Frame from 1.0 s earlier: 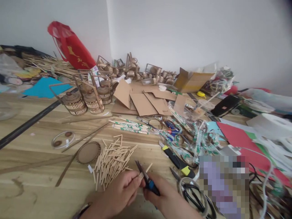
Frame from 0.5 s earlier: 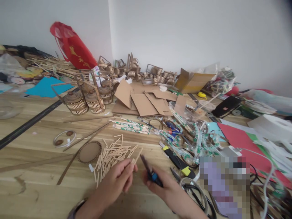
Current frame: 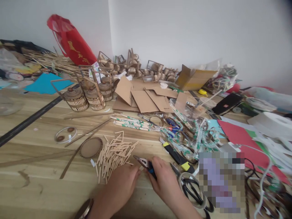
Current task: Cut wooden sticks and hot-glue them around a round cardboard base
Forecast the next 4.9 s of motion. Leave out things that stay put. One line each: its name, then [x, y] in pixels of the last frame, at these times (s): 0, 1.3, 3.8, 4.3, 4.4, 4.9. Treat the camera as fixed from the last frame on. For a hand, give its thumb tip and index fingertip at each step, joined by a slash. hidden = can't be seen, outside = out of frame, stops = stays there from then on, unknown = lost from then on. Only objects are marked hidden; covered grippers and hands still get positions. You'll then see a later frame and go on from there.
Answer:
blue-handled pliers: [149, 167] [150, 174] [164, 155] [146, 126] [140, 122] [139, 125]
left hand: [136, 169]/[142, 170] [144, 167]/[142, 177] unknown
right hand: [150, 169]/[147, 168] [147, 179]/[144, 181] [155, 156]/[155, 154] [143, 128]/[143, 125] [139, 125]/[139, 122] [136, 132]/[135, 129]

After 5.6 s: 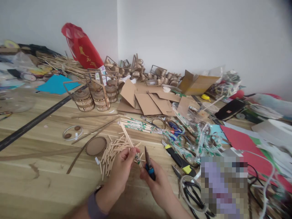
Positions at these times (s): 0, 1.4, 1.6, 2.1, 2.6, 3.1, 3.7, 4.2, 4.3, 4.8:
blue-handled pliers: [150, 168] [232, 152] [200, 148] [153, 172] [150, 166] [166, 156] [159, 154] [149, 164] [150, 164] [148, 167]
long wooden chopstick: [129, 140] [135, 173] [139, 178] [143, 188] [146, 176] [158, 158] [151, 154] [134, 145] [136, 144] [136, 139]
long wooden chopstick: [128, 141] [136, 176] [139, 182] [143, 190] [137, 178] [131, 181] [135, 187] stops
green-printed clear chopstick wrapper: [137, 159] [212, 156] [195, 138] hidden hidden hidden hidden hidden hidden hidden
left hand: [136, 147]/[138, 153] [127, 139]/[127, 144] [132, 141]/[132, 148] [139, 147]/[137, 155] [136, 146]/[138, 153] [127, 145]/[127, 153] [151, 169]/[151, 175] [140, 153]/[141, 158] [144, 156]/[144, 161] [141, 156]/[143, 162]
right hand: [140, 167]/[143, 174] [216, 144]/[216, 146] [190, 144]/[193, 148] [148, 174]/[150, 174] [145, 167]/[146, 174] [158, 151]/[158, 156] [150, 151]/[150, 153] [137, 170]/[141, 153] [138, 168]/[141, 155] [145, 167]/[142, 171]

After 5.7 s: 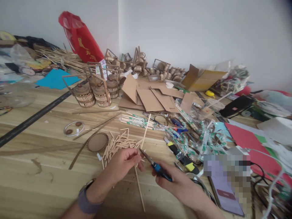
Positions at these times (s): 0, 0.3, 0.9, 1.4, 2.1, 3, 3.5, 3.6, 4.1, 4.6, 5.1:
blue-handled pliers: [156, 167] [158, 167] [153, 167] [153, 168] [154, 169] [154, 167] [153, 166] [153, 165] [160, 160] [154, 159] [161, 160]
long wooden chopstick: [145, 136] [146, 138] [154, 146] [155, 146] [157, 147] [158, 146] [158, 146] [158, 145] [164, 149] [166, 155] [167, 154]
small wooden stick piece: [138, 155] [140, 155] [144, 162] [144, 163] [144, 165] [145, 161] [145, 161] [145, 159] hidden hidden hidden
left hand: [144, 155]/[142, 163] [144, 157]/[141, 167] [148, 167]/[150, 175] [150, 168]/[150, 177] [149, 168]/[147, 180] [151, 162]/[149, 174] [148, 161]/[143, 175] [148, 159]/[143, 173] [140, 159]/[143, 162] [140, 165]/[142, 167] [136, 153]/[141, 148]
right hand: [157, 179]/[153, 176] [158, 178]/[154, 175] [155, 183]/[148, 177] [157, 186]/[149, 179] [154, 178]/[149, 178] [155, 182]/[146, 171] [152, 174]/[148, 173] [151, 173]/[146, 170] [156, 161]/[152, 153] [153, 160]/[151, 159] [156, 160]/[153, 159]

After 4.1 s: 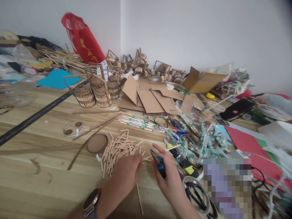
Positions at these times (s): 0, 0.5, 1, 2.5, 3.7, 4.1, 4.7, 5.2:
blue-handled pliers: [159, 162] [153, 161] [161, 163] [154, 167] [156, 175] stops
long wooden chopstick: [163, 151] [166, 158] [167, 157] [144, 149] [154, 158] [156, 159] stops
left hand: [139, 161]/[143, 164] [139, 167]/[142, 169] [136, 154]/[141, 150] [152, 161]/[151, 166] [152, 174]/[153, 183] [152, 176]/[152, 184] [152, 175]/[151, 188] [153, 171]/[149, 182]
right hand: [156, 163]/[151, 156] [152, 163]/[150, 161] [155, 163]/[153, 161] [147, 171]/[149, 163] [156, 190]/[150, 182] [156, 192]/[151, 185] [156, 188]/[151, 185] [156, 193]/[150, 187]

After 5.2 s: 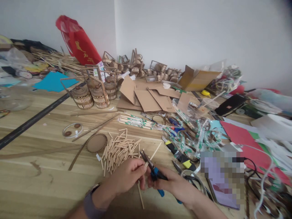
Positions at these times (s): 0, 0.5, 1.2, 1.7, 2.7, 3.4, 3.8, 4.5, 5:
blue-handled pliers: [154, 171] [154, 172] [165, 158] [154, 157] [154, 163] [155, 161] [151, 161] [164, 172] [158, 172]
long wooden chopstick: [154, 155] [154, 155] [150, 147] [148, 158] [145, 163] [143, 156] [142, 162] [147, 153] [151, 159]
small wooden stick piece: [146, 165] [146, 166] hidden hidden hidden hidden hidden [143, 158] [146, 164]
left hand: [151, 166]/[148, 177] [151, 165]/[147, 177] [143, 156]/[143, 165] [140, 162]/[142, 165] [149, 162]/[149, 171] [148, 157]/[146, 164] [149, 157]/[149, 163] [148, 160]/[148, 165] [152, 168]/[151, 176]
right hand: [155, 186]/[149, 181] [155, 186]/[150, 181] [157, 158]/[154, 151] [150, 158]/[149, 156] [149, 165]/[145, 159] [144, 167]/[146, 153] [144, 168]/[145, 151] [160, 180]/[160, 178] [156, 185]/[150, 180]

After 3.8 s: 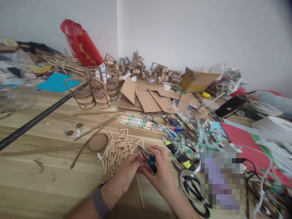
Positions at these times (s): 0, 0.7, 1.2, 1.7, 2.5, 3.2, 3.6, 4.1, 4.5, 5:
blue-handled pliers: [151, 161] [164, 171] [158, 171] [156, 171] [156, 172] [156, 171] [156, 172] [155, 168] [154, 161] [153, 162]
long wooden chopstick: [142, 161] [147, 152] [151, 158] [152, 160] [153, 161] [153, 161] [153, 161] [152, 156] [146, 162] [146, 163]
small wooden stick piece: hidden [143, 157] [146, 163] [147, 165] [148, 166] [147, 165] [147, 166] [146, 160] hidden hidden
left hand: [149, 156]/[149, 163] [148, 159]/[148, 165] [152, 167]/[151, 175] [154, 170]/[152, 178] [155, 169]/[151, 179] [152, 167]/[151, 176] [152, 167]/[151, 177] [149, 160]/[147, 171] [144, 165]/[145, 171] [142, 165]/[144, 166]
right hand: [144, 167]/[145, 150] [160, 178]/[159, 177] [156, 183]/[150, 179] [156, 184]/[151, 181] [158, 187]/[155, 183] [156, 186]/[151, 180] [156, 186]/[153, 181] [152, 178]/[150, 175] [154, 164]/[150, 161] [153, 166]/[150, 163]

